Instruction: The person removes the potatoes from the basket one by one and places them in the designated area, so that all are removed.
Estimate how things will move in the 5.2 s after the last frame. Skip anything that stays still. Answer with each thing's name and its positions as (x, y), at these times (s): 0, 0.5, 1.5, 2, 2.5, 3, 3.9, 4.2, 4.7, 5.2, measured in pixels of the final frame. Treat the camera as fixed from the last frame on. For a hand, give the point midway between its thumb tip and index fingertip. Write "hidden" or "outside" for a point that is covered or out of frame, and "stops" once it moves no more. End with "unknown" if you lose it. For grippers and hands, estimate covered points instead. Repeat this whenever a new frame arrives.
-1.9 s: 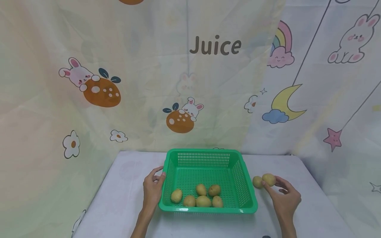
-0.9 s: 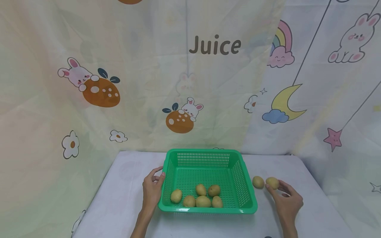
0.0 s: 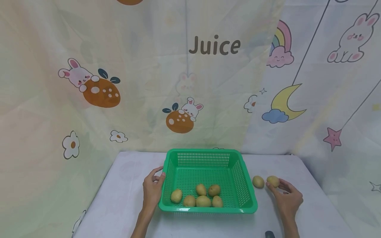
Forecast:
right hand: (278, 182) (278, 181) (277, 183) (277, 182) (277, 183) (277, 184) (277, 185) (280, 187) (284, 183) (262, 180)

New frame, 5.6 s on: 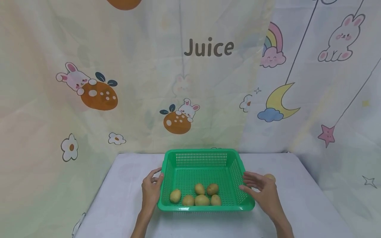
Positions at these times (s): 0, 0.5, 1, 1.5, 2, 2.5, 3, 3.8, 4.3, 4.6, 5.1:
right hand: (244, 181) (229, 187) (224, 191) (224, 191) (219, 193) (218, 198) (217, 200) stops

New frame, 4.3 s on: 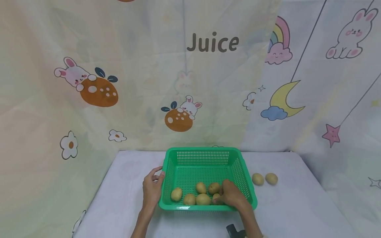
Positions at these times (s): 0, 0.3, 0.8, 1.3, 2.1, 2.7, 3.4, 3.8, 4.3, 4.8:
small yellow potato: (217, 199) (217, 198) (218, 197) (218, 194) (217, 190) (218, 188) (221, 185) (226, 182) (232, 181) (237, 179)
right hand: (218, 202) (219, 202) (220, 202) (220, 196) (219, 192) (219, 190) (223, 185) (227, 182) (233, 180) (239, 178)

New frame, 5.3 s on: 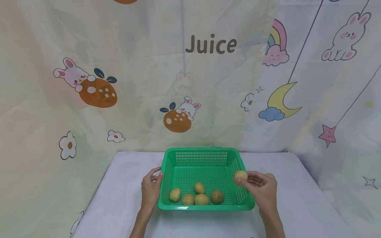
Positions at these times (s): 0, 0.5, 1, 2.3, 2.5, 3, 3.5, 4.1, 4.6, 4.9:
small yellow potato: (240, 177) (246, 177) (252, 178) (260, 182) (260, 182) (260, 183) (260, 186) (262, 189) (263, 192) (263, 193)
right hand: (242, 177) (249, 176) (254, 177) (263, 181) (262, 181) (263, 182) (264, 185) (266, 188) (267, 191) (267, 192)

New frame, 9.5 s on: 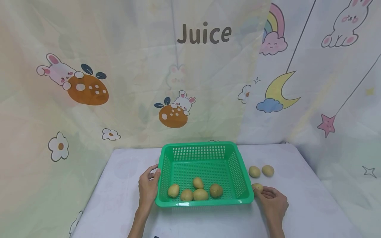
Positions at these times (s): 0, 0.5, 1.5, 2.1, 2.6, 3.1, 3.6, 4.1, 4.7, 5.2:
right hand: (262, 191) (262, 189) (264, 188) (260, 188) (260, 189) (262, 190) (265, 190) (255, 177) (221, 183) (215, 192)

